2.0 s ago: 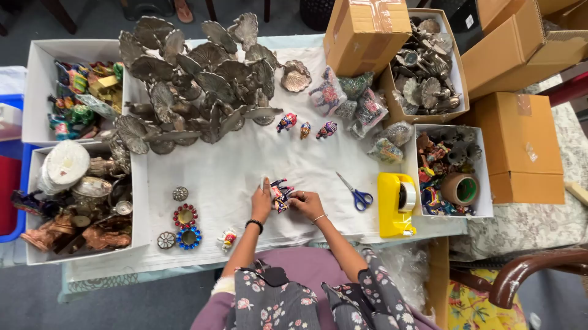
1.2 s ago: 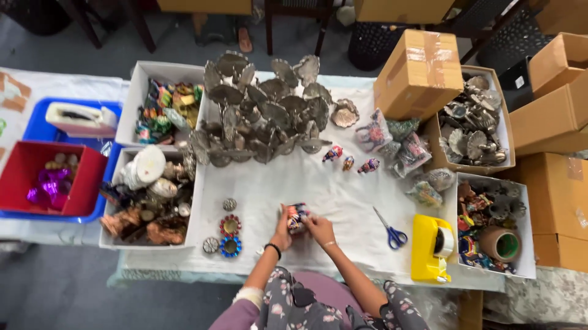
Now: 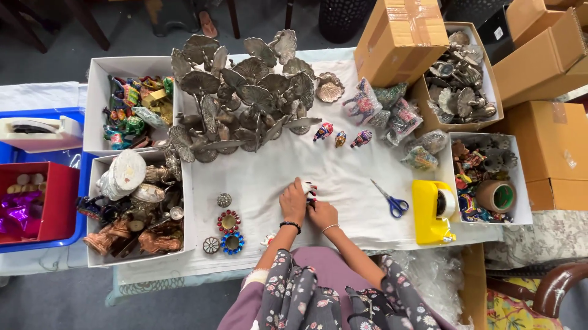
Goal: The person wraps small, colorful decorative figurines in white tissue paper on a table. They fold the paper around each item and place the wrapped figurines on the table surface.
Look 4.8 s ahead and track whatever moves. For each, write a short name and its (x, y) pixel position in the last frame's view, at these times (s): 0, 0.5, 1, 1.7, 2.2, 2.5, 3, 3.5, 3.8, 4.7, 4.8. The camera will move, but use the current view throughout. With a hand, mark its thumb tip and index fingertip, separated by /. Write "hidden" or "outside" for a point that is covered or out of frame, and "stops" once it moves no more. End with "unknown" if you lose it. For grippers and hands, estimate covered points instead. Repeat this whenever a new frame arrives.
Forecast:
dark blue painted elephant figurine: (311, 195) hidden hidden hidden hidden (318, 170) (329, 167) (328, 174) (318, 173) (326, 178) (326, 179)
translucent white wrapping sheet: (306, 187) hidden hidden hidden hidden (321, 174) (328, 165) (329, 171) (324, 186) (324, 171) (324, 171)
left hand: (307, 190)/(296, 182) (324, 191)/(313, 171) (322, 183)/(316, 165) (322, 195)/(316, 177) (335, 163)/(325, 147) (334, 186)/(324, 168) (336, 177)/(328, 160) (332, 178)/(321, 163) (331, 197)/(323, 179) (325, 168)/(317, 162) (324, 168)/(316, 163)
right hand: (308, 205)/(312, 209) (309, 209)/(313, 208) (310, 207)/(315, 210) (317, 204)/(320, 204) (327, 192)/(327, 182) (327, 191)/(326, 183) (329, 188)/(329, 180) (327, 189)/(328, 180) (327, 194)/(327, 182) stops

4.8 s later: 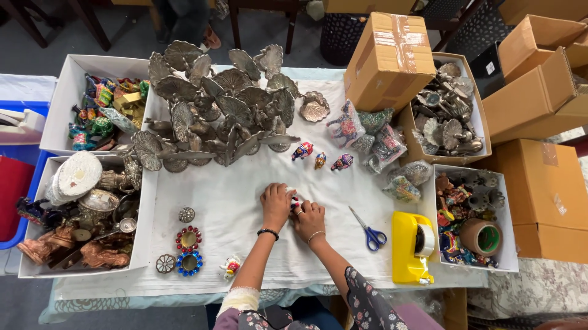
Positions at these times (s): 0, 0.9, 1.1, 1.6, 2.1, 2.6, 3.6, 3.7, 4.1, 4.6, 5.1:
translucent white wrapping sheet: (293, 195) (271, 189) (266, 188) (295, 212) (298, 196) (298, 197) (298, 200) (298, 200) (299, 201) (298, 201) (298, 194)
left hand: (293, 192)/(286, 186) (294, 197)/(290, 187) (254, 179)/(264, 185) (286, 197)/(284, 181) (295, 180)/(291, 169) (296, 180)/(292, 182) (298, 183)/(292, 183) (295, 181)/(291, 182) (296, 182)/(292, 184) (292, 184)/(290, 181) (293, 187)/(292, 173)

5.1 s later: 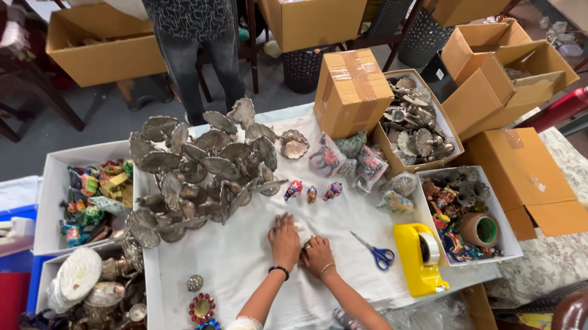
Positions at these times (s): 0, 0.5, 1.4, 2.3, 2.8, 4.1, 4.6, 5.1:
dark blue painted elephant figurine: hidden hidden hidden (298, 248) hidden (269, 267) (271, 264) (273, 264)
translucent white wrapping sheet: (302, 235) (301, 232) (308, 247) (290, 249) (290, 244) (277, 249) (285, 250) (270, 240)
left hand: (295, 229)/(291, 215) (295, 225)/(289, 208) (306, 241)/(303, 226) (292, 250)/(283, 232) (282, 244)/(278, 230) (277, 273)/(267, 258) (280, 272)/(267, 259) (275, 269)/(266, 254)
right hand: (302, 253)/(306, 248) (301, 251)/(304, 246) (303, 257)/(307, 244) (298, 264)/(301, 255) (300, 277)/(298, 264) (290, 248)/(264, 237) (307, 269)/(294, 264) (268, 250)/(263, 236)

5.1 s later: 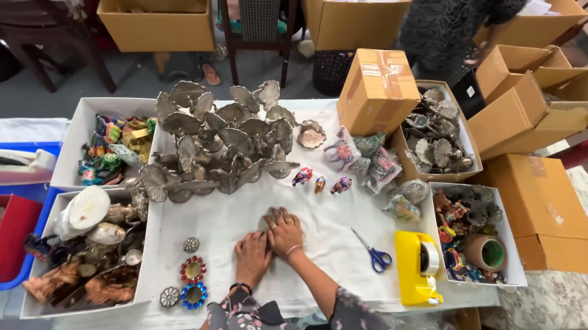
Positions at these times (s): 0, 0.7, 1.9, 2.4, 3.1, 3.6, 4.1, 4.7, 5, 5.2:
translucent white wrapping sheet: (272, 220) hidden (274, 230) (274, 221) (272, 222) (281, 208) (267, 227) (258, 224) (262, 222) (263, 214)
right hand: (268, 229)/(266, 215) (285, 217)/(299, 204) (274, 228)/(276, 216) (269, 218)/(277, 212) (266, 221)/(270, 212) (278, 217)/(278, 210) (269, 231)/(264, 221) (250, 208)/(261, 218) (258, 203)/(264, 206) (260, 212)/(261, 203)

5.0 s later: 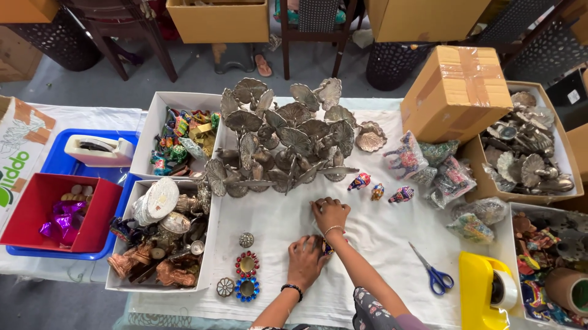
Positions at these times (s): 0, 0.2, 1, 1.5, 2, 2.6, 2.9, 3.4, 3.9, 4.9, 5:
right hand: (312, 203)/(318, 207) (314, 213)/(315, 203) (323, 197)/(327, 212) (314, 224)/(319, 221) (316, 205)/(321, 214) (318, 202)/(324, 208) (317, 231)/(321, 221) (318, 206)/(324, 214) (319, 208)/(327, 208) (313, 198)/(321, 199) (310, 212)/(314, 207)

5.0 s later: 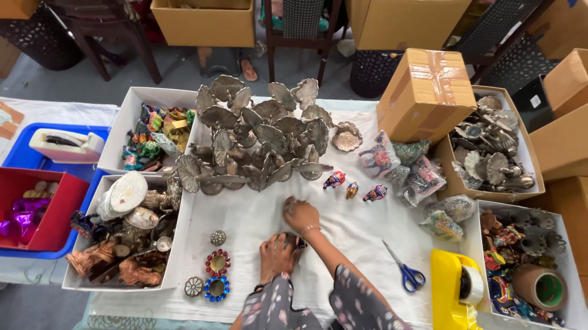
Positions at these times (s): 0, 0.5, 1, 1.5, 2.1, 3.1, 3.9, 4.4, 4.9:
translucent white wrapping sheet: (289, 216) (294, 221) (294, 218) (293, 215) (294, 215) (296, 220) (302, 222) (293, 226) hidden
left hand: (297, 251)/(292, 239) (298, 249)/(295, 236) (296, 246)/(290, 235) (296, 246)/(293, 231) (296, 248)/(292, 231) (267, 297)/(269, 294) (292, 277)/(283, 256) (295, 239)/(296, 236) (303, 234)/(300, 234)
right hand: (285, 209)/(290, 204) (292, 206)/(301, 212) (290, 219)/(295, 218) (297, 195)/(304, 209) (300, 196)/(303, 211) (304, 198)/(306, 211) (299, 206)/(301, 213) (300, 224)/(300, 219) (314, 216)/(317, 202)

